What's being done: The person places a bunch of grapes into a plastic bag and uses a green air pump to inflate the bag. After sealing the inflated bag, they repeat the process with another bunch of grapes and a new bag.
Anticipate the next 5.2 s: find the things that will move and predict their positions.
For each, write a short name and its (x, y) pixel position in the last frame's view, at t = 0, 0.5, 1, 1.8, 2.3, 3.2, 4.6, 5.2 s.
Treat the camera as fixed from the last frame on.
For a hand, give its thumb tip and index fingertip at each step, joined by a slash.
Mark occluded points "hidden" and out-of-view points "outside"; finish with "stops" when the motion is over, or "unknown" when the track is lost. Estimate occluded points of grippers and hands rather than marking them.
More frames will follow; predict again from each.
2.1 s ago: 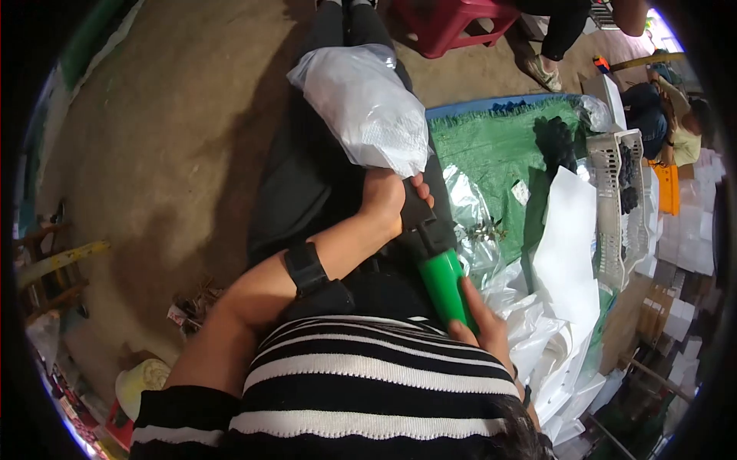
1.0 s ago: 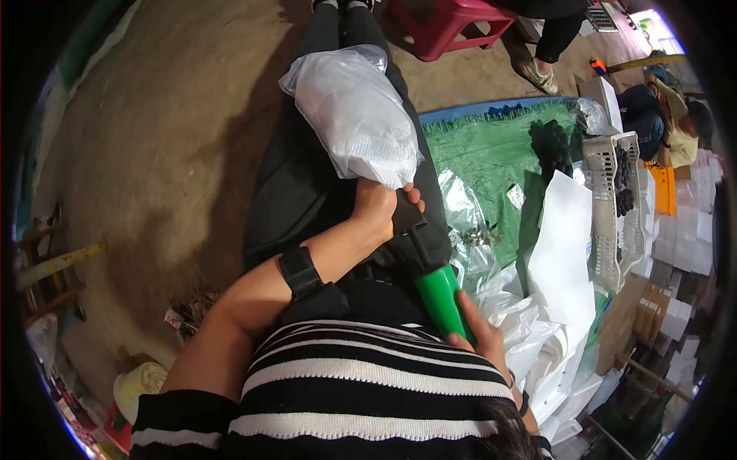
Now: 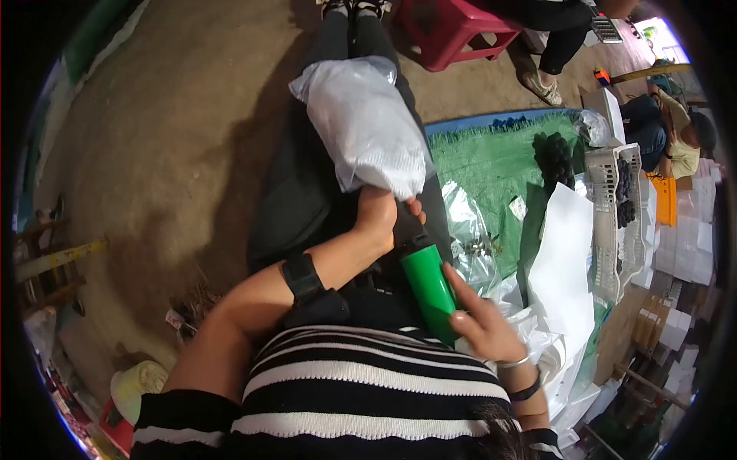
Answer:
green and black air pump: (425, 273) (425, 265) (434, 262) (430, 277) (433, 274) (446, 292) (437, 292) (434, 286)
left hand: (400, 175)/(407, 186) (400, 176)/(406, 183) (402, 170)/(413, 180) (390, 169)/(405, 172) (404, 176)/(423, 183) (410, 174)/(417, 185) stops
right hand: (460, 301)/(463, 259) (378, 57)/(389, 68) (426, 93)/(423, 107) (419, 269)/(438, 231) (421, 262)/(437, 223) (449, 335)/(473, 289) (442, 337)/(452, 296) (442, 333)/(451, 288)

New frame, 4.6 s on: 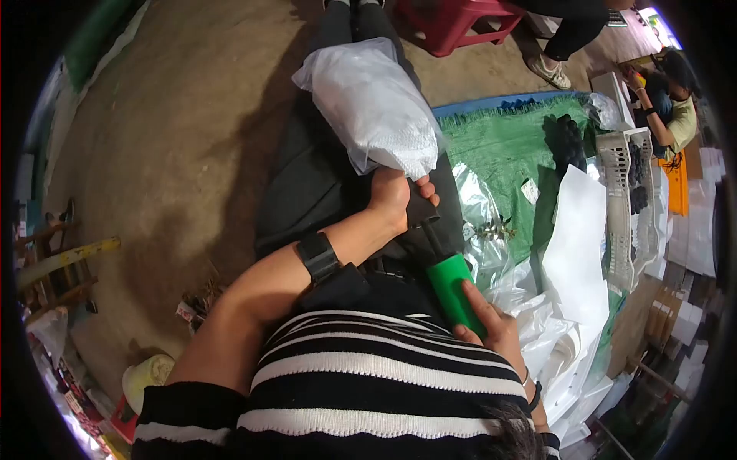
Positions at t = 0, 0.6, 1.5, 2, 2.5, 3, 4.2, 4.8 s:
green and black air pump: (447, 271) (443, 265) (429, 246) (449, 265) (431, 242) (445, 269) (427, 237) (440, 260)
right hand: (453, 320)/(462, 276) (452, 314)/(461, 267) (445, 302)/(450, 256) (456, 311)/(465, 267) (446, 297)/(454, 251) (461, 312)/(467, 267) (444, 295)/(448, 250) (455, 311)/(449, 277)

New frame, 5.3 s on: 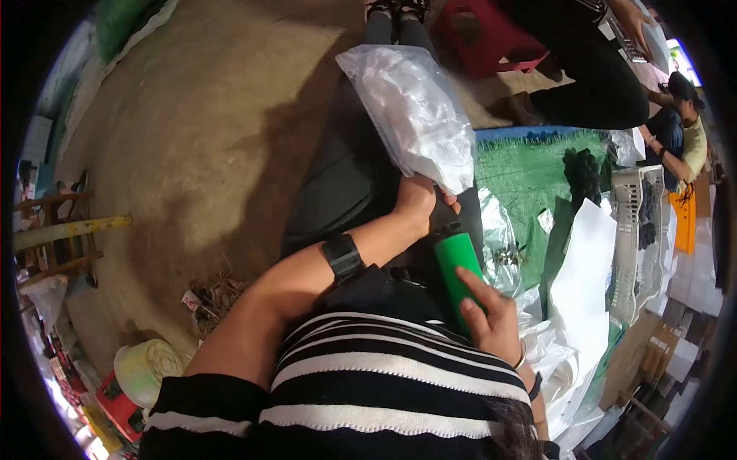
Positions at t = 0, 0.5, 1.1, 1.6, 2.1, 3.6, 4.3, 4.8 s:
green and black air pump: (456, 260) (456, 261) (456, 257) (458, 258) (470, 280) (471, 280) (472, 289) (463, 269)
left hand: (440, 165)/(446, 179) (440, 163)/(448, 174) (438, 155)/(453, 165) (435, 153)/(450, 162) (436, 160)/(442, 169) (440, 163)/(453, 175) stops
right hand: (469, 310)/(467, 279) (477, 306)/(477, 262) (419, 80)/(420, 71) (491, 179)/(504, 133) (472, 336)/(483, 291) (470, 327)/(479, 292) (472, 340)/(479, 306) (469, 326)/(471, 292)

